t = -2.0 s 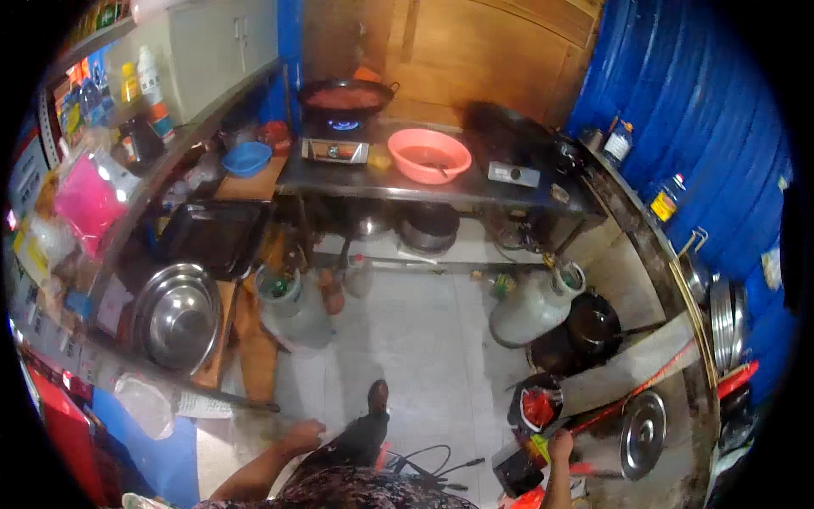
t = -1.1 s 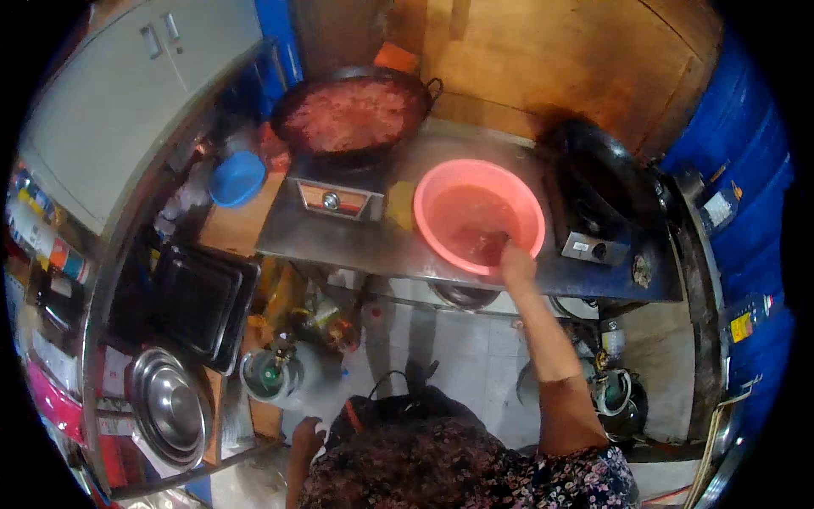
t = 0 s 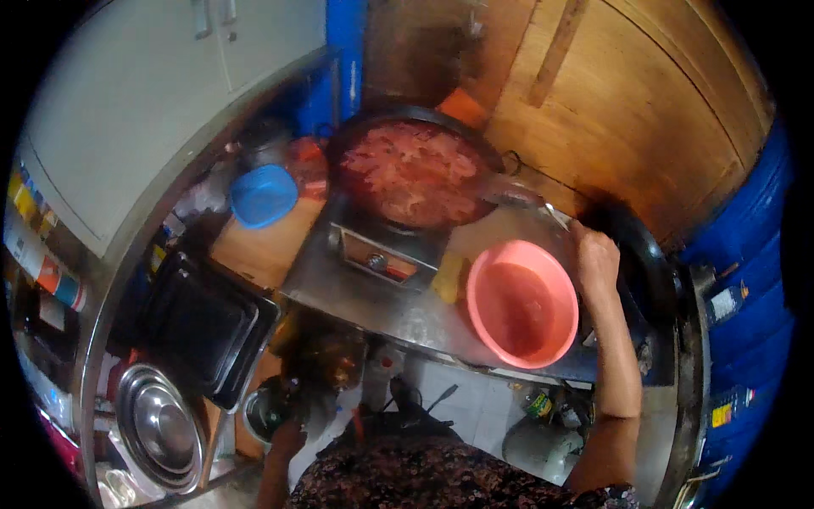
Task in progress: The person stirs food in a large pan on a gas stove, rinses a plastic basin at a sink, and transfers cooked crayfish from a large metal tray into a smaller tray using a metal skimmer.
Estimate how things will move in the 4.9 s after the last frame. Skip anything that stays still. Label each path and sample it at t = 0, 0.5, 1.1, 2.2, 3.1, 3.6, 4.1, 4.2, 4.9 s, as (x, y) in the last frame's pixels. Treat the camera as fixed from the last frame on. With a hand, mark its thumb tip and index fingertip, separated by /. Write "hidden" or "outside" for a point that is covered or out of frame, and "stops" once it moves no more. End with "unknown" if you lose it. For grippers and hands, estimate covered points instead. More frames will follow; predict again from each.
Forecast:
metal skimmer: (524, 197) (432, 189) (451, 109) (443, 155) (443, 114) (430, 160) (415, 139) (418, 140) (451, 201)
left hand: (306, 434)/(303, 422) (323, 454)/(317, 445) (335, 459)/(327, 452) (334, 459)/(327, 453) (331, 464)/(326, 455) (331, 460)/(324, 451) (334, 464)/(327, 457) (332, 462)/(326, 456) (322, 450)/(317, 444)
right hand: (574, 238)/(577, 241) (478, 193)/(476, 195) (490, 128)/(490, 130) (452, 171)/(459, 176) (478, 127)/(478, 130) (443, 161)/(448, 167) (459, 151)/(457, 153) (467, 152)/(464, 152) (515, 207)/(517, 205)

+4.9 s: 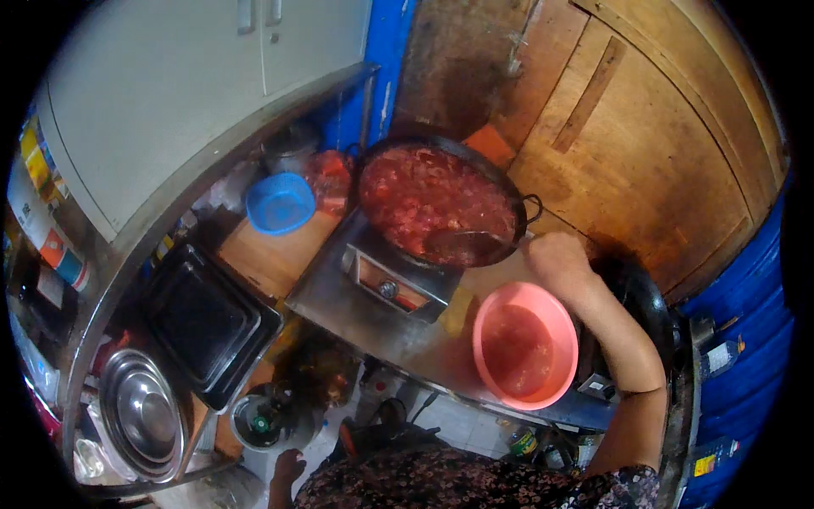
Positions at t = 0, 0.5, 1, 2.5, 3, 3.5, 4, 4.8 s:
metal skimmer: (476, 246) (458, 241) (453, 214) (479, 222) (454, 180) (452, 197) (460, 184) (525, 212)
left hand: (306, 463)/(301, 456) (305, 467)/(301, 461) (312, 468)/(307, 462) (315, 471)/(311, 466) (311, 474)/(308, 469) (301, 480)/(298, 476) (287, 487)/(284, 483) (473, 398)/(463, 387)
right hand: (535, 255)/(536, 254) (486, 251)/(488, 242) (475, 217)/(476, 211) (489, 223)/(499, 233) (501, 199)/(499, 207) (513, 214)/(513, 214) (514, 213)/(517, 207) (564, 239)/(562, 237)

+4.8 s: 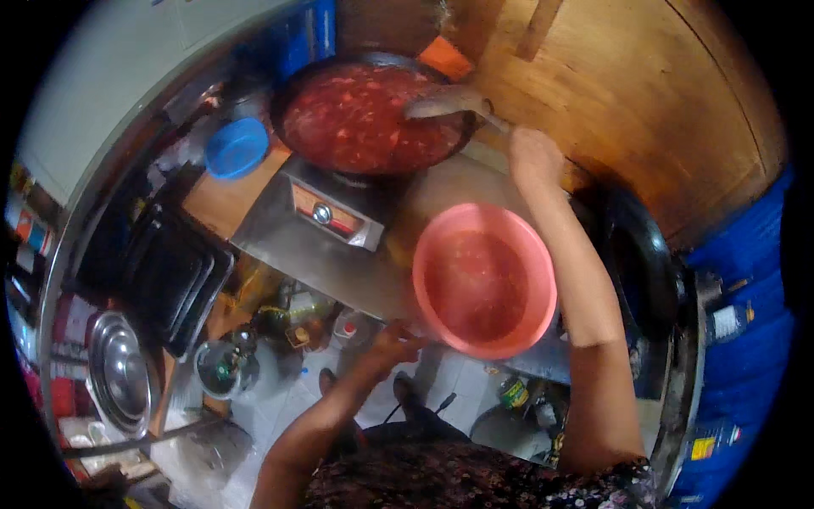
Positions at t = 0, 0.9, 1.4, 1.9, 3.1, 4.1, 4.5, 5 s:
metal skimmer: (458, 106) (451, 157) (451, 157) hidden hidden hidden hidden hidden
pink plastic basin: (483, 280) (485, 280) (458, 302) (267, 487) hidden hidden hidden hidden
left hand: (421, 340)/(414, 326) (451, 320)/(443, 311) (418, 358)/(415, 354) outside unknown
right hand: (519, 141)/(519, 140) (547, 224)/(557, 219) (540, 246)/(533, 254) (268, 411)/(283, 412) unknown

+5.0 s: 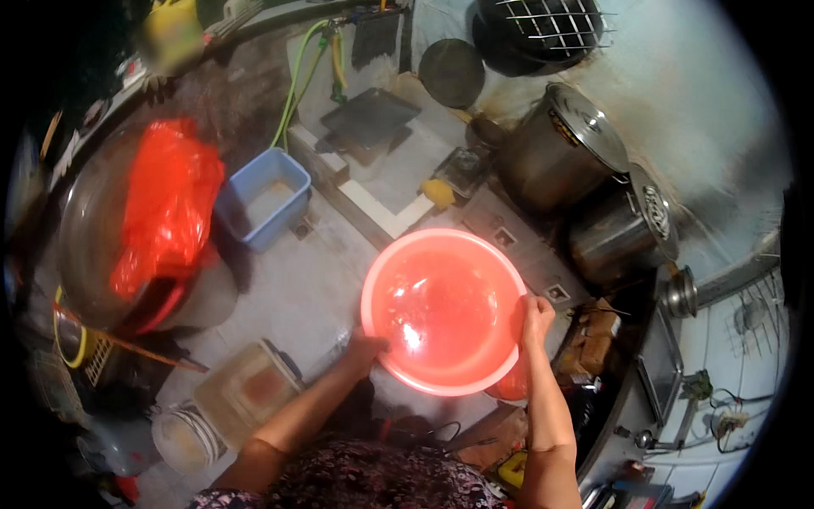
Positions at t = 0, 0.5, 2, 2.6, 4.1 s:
pink plastic basin: (445, 312) (399, 223) (394, 192) (424, 165) (369, 94)
left hand: (384, 344)/(385, 328) (368, 240)/(365, 237) (379, 164)/(380, 169) (395, 164)/(392, 167) (337, 31)/(338, 32)
right hand: (526, 298)/(524, 302) (450, 210)/(450, 215) (429, 211)/(430, 212) (460, 179)/(458, 179) (387, 101)/(392, 105)

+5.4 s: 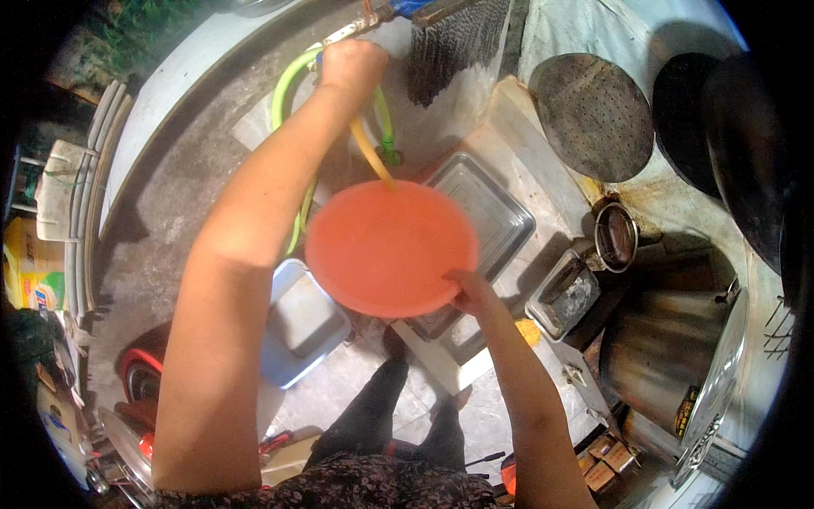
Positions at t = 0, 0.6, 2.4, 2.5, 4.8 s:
pink plastic basin: (390, 248) (380, 249) (625, 344) (630, 333) (413, 407)
small tap handle: (331, 56) (327, 58) (330, 74) stops
left hand: (362, 65)/(364, 68) (369, 70)/(370, 60) (378, 482)/(376, 470) (378, 484)/(375, 472) outside
right hand: (445, 272)/(446, 270) (439, 271)/(441, 273) (594, 329)/(596, 320) (601, 321)/(601, 312) (440, 453)/(443, 448)

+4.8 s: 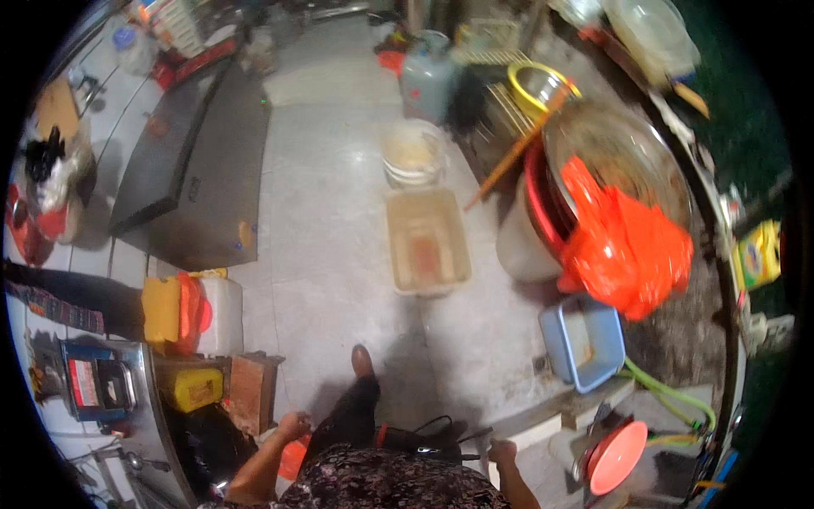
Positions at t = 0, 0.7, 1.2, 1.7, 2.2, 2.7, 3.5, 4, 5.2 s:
large metal tray of crayfish: (197, 64) (197, 64) (197, 64) (197, 64) (197, 64) (224, 53) (264, 10) outside outside
left hand: (307, 428)/(307, 422) (265, 285)/(266, 288) (245, 235)/(247, 239) (225, 79)/(225, 78) (188, 70)/(186, 69) (188, 80)/(186, 86) (218, 30)/(219, 32) (258, 1)/(257, 3) outside
right hand: (487, 441)/(487, 443) (438, 265)/(445, 267) (354, 76)/(357, 74) (338, 32)/(340, 33) (256, 35)/(257, 38) (264, 27)/(264, 27) outside outside outside

